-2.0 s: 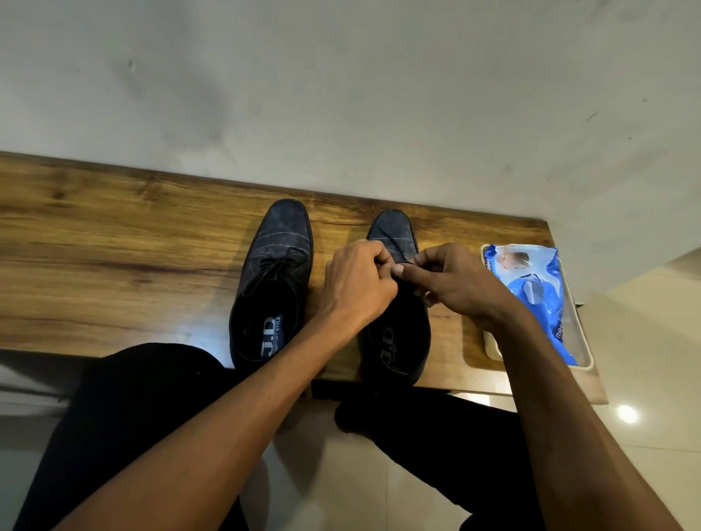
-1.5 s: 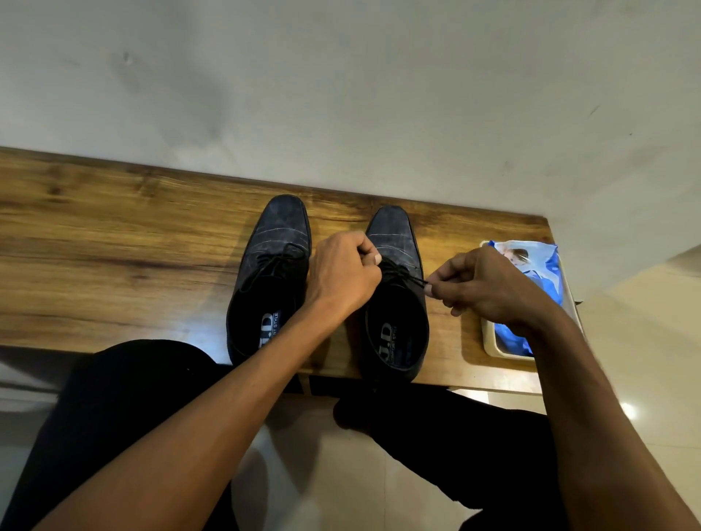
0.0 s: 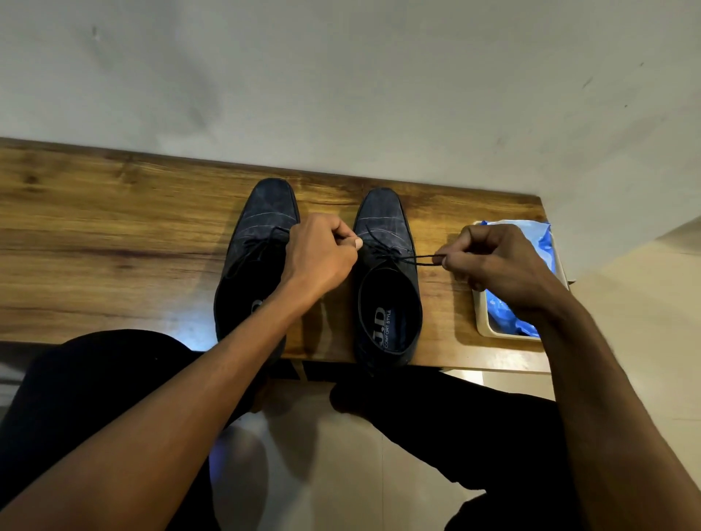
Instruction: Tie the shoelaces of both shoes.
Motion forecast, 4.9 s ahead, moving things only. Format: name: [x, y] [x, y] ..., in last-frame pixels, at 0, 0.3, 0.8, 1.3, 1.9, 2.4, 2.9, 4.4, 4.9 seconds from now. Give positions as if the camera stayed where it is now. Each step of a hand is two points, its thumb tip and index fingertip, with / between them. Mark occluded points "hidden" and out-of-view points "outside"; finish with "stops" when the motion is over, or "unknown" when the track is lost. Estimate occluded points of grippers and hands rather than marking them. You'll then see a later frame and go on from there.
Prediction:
black shoelace: [392, 256] [391, 253] [391, 255] [397, 257] [400, 250] [385, 240] [393, 255] [388, 244] [383, 244]
left hand: [355, 237]/[357, 243] [352, 239]/[357, 245] [356, 238]/[354, 244] [391, 251]/[391, 220] [385, 257]/[391, 251] [373, 256]/[374, 263] [371, 253]/[379, 266] [384, 242]/[385, 252] [377, 247]/[379, 250]
right hand: [444, 260]/[451, 268] [443, 264]/[457, 246] [446, 286]/[449, 258] [447, 245]/[452, 227] [412, 222]/[394, 217] [393, 243]/[379, 237] [407, 255]/[400, 250] [401, 243]/[382, 233] [387, 244]/[375, 237]

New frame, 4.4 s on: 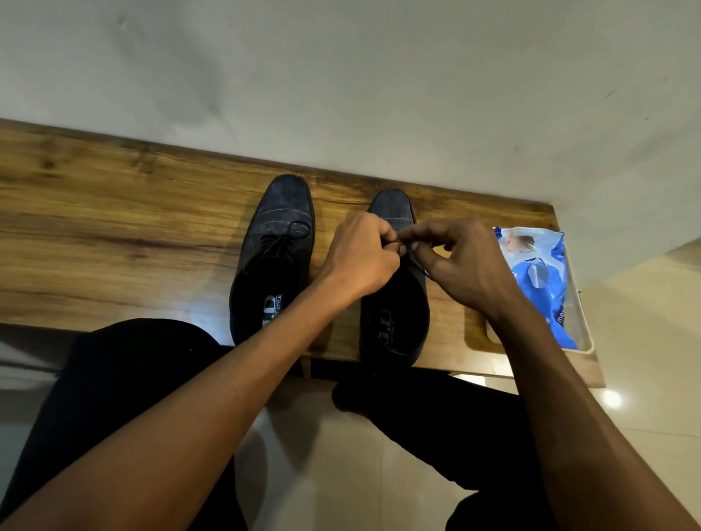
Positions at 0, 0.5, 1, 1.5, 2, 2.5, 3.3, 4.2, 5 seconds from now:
dark suede dress shoe (left foot): [273, 263] [273, 263] [273, 263] [273, 263] [273, 263] [273, 263] [273, 263] [273, 263] [301, 268]
dark suede dress shoe (right foot): [395, 280] [395, 280] [395, 280] [395, 280] [395, 280] [395, 280] [395, 280] [395, 280] [379, 274]
black shoelace: [403, 245] [397, 245] [395, 242] [398, 237] [407, 246] [401, 251] [422, 250] [377, 247] [377, 247]
left hand: [399, 243]/[400, 254] [392, 248]/[393, 251] [386, 246]/[387, 255] [396, 237]/[403, 242] [397, 239]/[399, 240] [382, 238]/[386, 238] [421, 250]/[417, 241] [352, 275]/[294, 171] [281, 261]/[291, 245]
right hand: [417, 246]/[398, 235] [402, 246]/[390, 238] [400, 240]/[400, 261] [408, 239]/[404, 242] [413, 249]/[419, 255] [427, 265]/[437, 269] [436, 244]/[436, 250] [405, 284]/[413, 231] [393, 271]/[391, 233]

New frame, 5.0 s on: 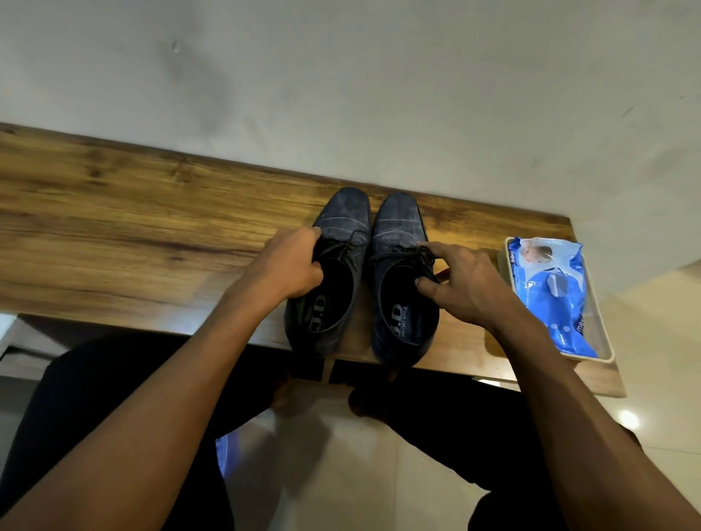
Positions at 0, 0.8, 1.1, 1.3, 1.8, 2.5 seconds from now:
dark suede dress shoe (left foot): [331, 272] [339, 268] [340, 267] [339, 270] [336, 277] [342, 252]
dark suede dress shoe (right foot): [403, 279] [399, 276] [400, 276] [401, 276] [402, 285] [403, 263]
left hand: [312, 265]/[320, 250] [341, 257]/[330, 240] [353, 326]/[314, 232] [342, 341]/[327, 268] [338, 337]/[332, 317] [339, 312]/[332, 293]
right hand: [417, 276]/[415, 241] [414, 275]/[420, 244] [409, 287]/[431, 261] [414, 289]/[439, 261] [374, 355]/[393, 322] [379, 318]/[393, 303]

